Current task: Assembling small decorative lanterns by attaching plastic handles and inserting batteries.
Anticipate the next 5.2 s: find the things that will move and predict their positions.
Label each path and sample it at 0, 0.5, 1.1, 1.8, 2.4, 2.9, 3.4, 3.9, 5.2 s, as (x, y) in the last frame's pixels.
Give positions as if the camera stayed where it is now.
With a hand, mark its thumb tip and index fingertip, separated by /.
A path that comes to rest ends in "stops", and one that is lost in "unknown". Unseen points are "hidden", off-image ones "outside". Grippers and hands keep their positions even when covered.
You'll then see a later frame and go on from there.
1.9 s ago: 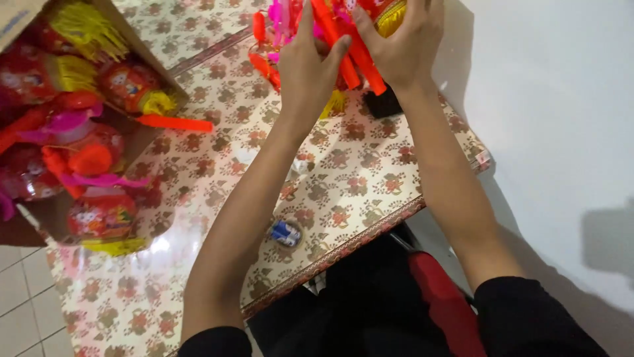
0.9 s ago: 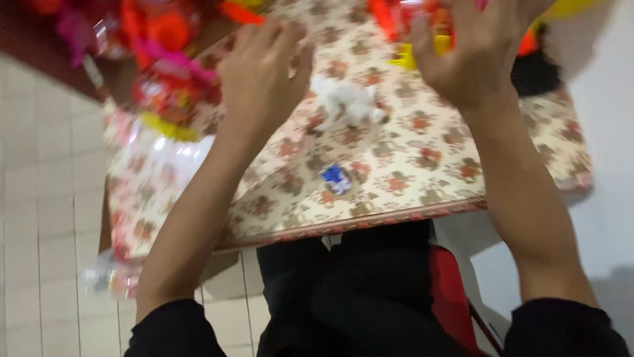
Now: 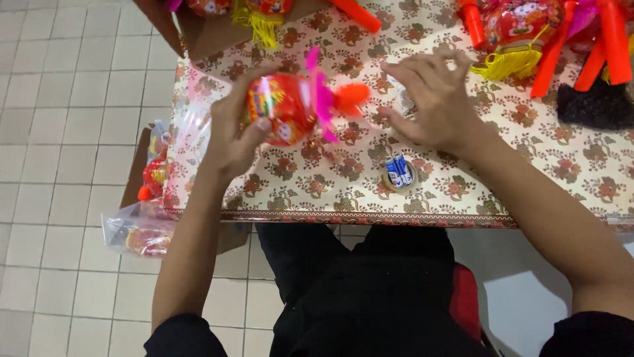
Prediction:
red lantern with pink roof: (287, 107) (327, 35) (255, 39) (288, 47) stops
orange plastic lantern handle: hidden (440, 122) (424, 88) (423, 85) (407, 109) (399, 112) (395, 106) stops
left hand: (265, 117)/(276, 73) (280, 53)/(303, 16) (220, 33)/(237, 22) (220, 30)/(222, 28) (376, 99)/(381, 90) (383, 115)/(380, 98) (385, 112)/(384, 93) (380, 109)/(380, 92) (385, 108)/(372, 100)
right hand: (383, 110)/(385, 69) (427, 87)/(392, 89) (422, 101)/(425, 110) (418, 94)/(415, 95) (403, 115)/(398, 111) (396, 118)/(396, 111) (404, 109)/(401, 103) (399, 112)/(401, 98) (398, 115)/(401, 94)

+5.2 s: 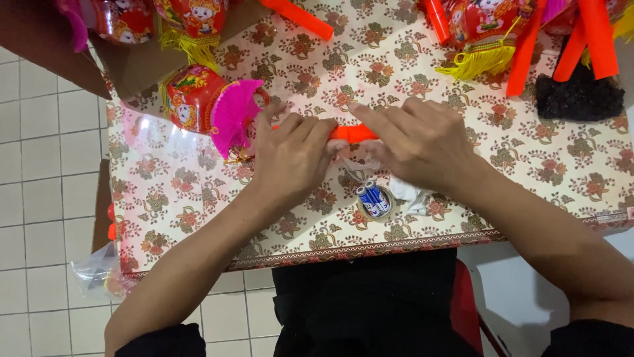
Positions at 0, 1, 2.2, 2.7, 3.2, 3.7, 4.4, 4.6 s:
orange plastic lantern handle: (357, 133) (287, 156) (342, 151) (348, 150) (346, 152) (354, 177) (337, 157) (335, 154)
blue and white AA battery: (368, 201) (368, 201) (379, 161) (393, 154) (376, 159) (395, 200) (370, 151) (367, 146)
blue and white AA battery: (377, 198) (377, 198) (384, 146) (395, 131) (385, 164) (409, 200) (416, 144) (397, 127)
left hand: (347, 140)/(332, 127) (296, 172)/(307, 137) (356, 161)/(352, 139) (356, 161)/(352, 134) (366, 167)/(353, 135) (373, 198)/(362, 168) (365, 167)/(338, 153) (362, 155)/(335, 153)
right hand: (364, 142)/(365, 117) (363, 196)/(364, 167) (382, 151)/(382, 135) (400, 136)/(393, 129) (375, 155)/(367, 147) (376, 195)/(389, 202) (405, 90)/(398, 129) (395, 105)/(382, 125)

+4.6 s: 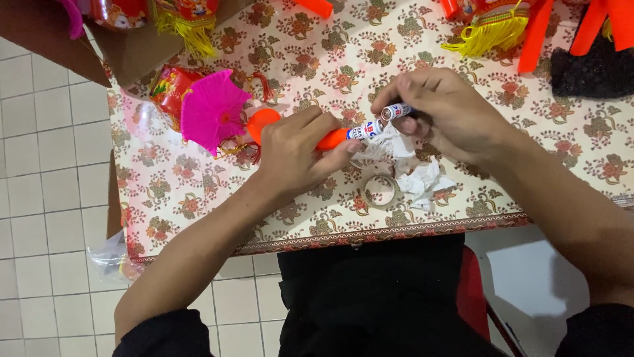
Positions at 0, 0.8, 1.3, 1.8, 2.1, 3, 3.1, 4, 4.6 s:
orange plastic lantern handle: (331, 140) (327, 138) (330, 140) (330, 140) (342, 142) (325, 138) (328, 138) (361, 100) (360, 99)
blue and white AA battery: (396, 111) (410, 108) (410, 116) (410, 114) (379, 133) (319, 139) (323, 138) (331, 99) hidden
left hand: (358, 141)/(332, 140) (349, 136)/(334, 145) (352, 139)/(337, 142) (355, 141)/(336, 142) (365, 158)/(349, 139) (326, 149)/(341, 124) (339, 148)/(343, 123) (324, 114)/(320, 97) (329, 113)/(323, 97)
right hand: (393, 88)/(381, 109) (409, 118)/(391, 102) (403, 132)/(387, 113) (400, 126)/(387, 111) (369, 149)/(371, 122) (357, 148)/(366, 90) (350, 159)/(358, 79) (379, 113)/(378, 89) (391, 95)/(382, 72)

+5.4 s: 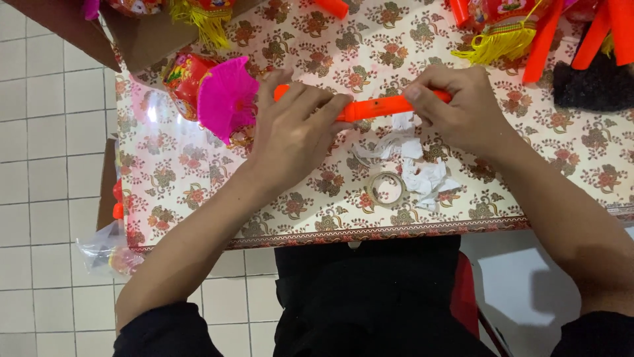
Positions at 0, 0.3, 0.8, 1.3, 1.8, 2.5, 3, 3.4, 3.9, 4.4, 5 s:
red lantern with pink roof: (210, 91) (210, 91) (210, 91) (210, 91) (210, 91) (241, 102) (234, 93) (234, 93) (277, 77) (324, 96) (320, 98)
orange plastic lantern handle: (381, 106) (382, 108) (379, 108) (380, 108) (379, 114) (395, 142) (381, 132) (380, 112) (413, 78) (414, 73) (424, 82)
left hand: (342, 111)/(347, 98) (341, 107)/(347, 97) (343, 106)/(346, 95) (350, 108)/(346, 97) (357, 117)/(351, 105) (360, 138)/(375, 131) (355, 124)/(350, 127) (345, 119)/(321, 95) (303, 110)/(259, 17) (302, 101)/(313, 59) (296, 105)/(315, 60)
right hand: (406, 91)/(411, 109) (396, 114)/(395, 94) (393, 105)/(394, 98) (389, 110)/(391, 100) (382, 127)/(390, 103) (390, 119)/(389, 148) (379, 136)/(377, 131) (398, 106)/(386, 122) (427, 63)/(412, 68) (413, 81)/(401, 68) (447, 72)/(405, 99)

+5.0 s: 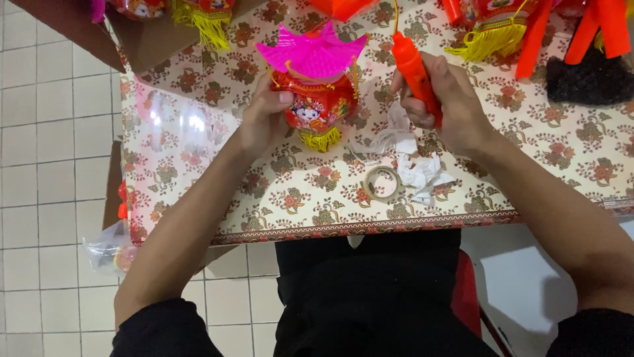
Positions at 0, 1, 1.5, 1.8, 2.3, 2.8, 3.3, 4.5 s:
red lantern with pink roof: (315, 91) (315, 93) (292, 76) (296, 81) (298, 83) (295, 68) (272, 63) (250, 58)
orange plastic lantern handle: (416, 75) (419, 66) (414, 57) (412, 59) (409, 62) (424, 50) (400, 70) (376, 121)
left hand: (293, 99)/(312, 57) (293, 98)/(303, 58) (261, 72)/(259, 32) (264, 71)/(280, 34) (264, 70)/(277, 37) (298, 83)/(279, 25) (269, 91)/(267, 28) (354, 108)/(352, 104)
right hand: (436, 64)/(399, 93) (430, 78)/(408, 100) (422, 66)/(404, 87) (424, 69)/(408, 94) (420, 74)/(408, 99) (432, 52)/(409, 74) (411, 72)/(398, 69) (376, 127)/(367, 108)

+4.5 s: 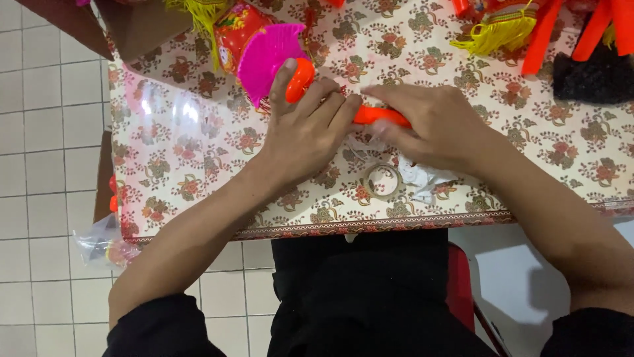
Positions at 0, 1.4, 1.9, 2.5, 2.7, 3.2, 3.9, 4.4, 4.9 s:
orange plastic lantern handle: (378, 116) (372, 109) (368, 114) (366, 119) (369, 123) (378, 119) (408, 125) (412, 140) (415, 152)
blue and white AA battery: hidden hidden hidden hidden hidden (366, 119) (373, 154) (378, 178) (378, 178)
left hand: (356, 102)/(353, 98) (363, 111)/(339, 108) (360, 110)/(337, 114) (368, 123)/(338, 116) (370, 124)/(341, 121) (366, 122)/(337, 113) (358, 109)/(335, 105) stops
right hand: (379, 123)/(369, 102) (370, 120)/(376, 98) (360, 124)/(367, 105) (362, 122)/(364, 106) (361, 129)/(370, 112) (368, 119)/(380, 109) (413, 167)/(368, 164) (418, 162)/(375, 157) (411, 189)/(394, 185)

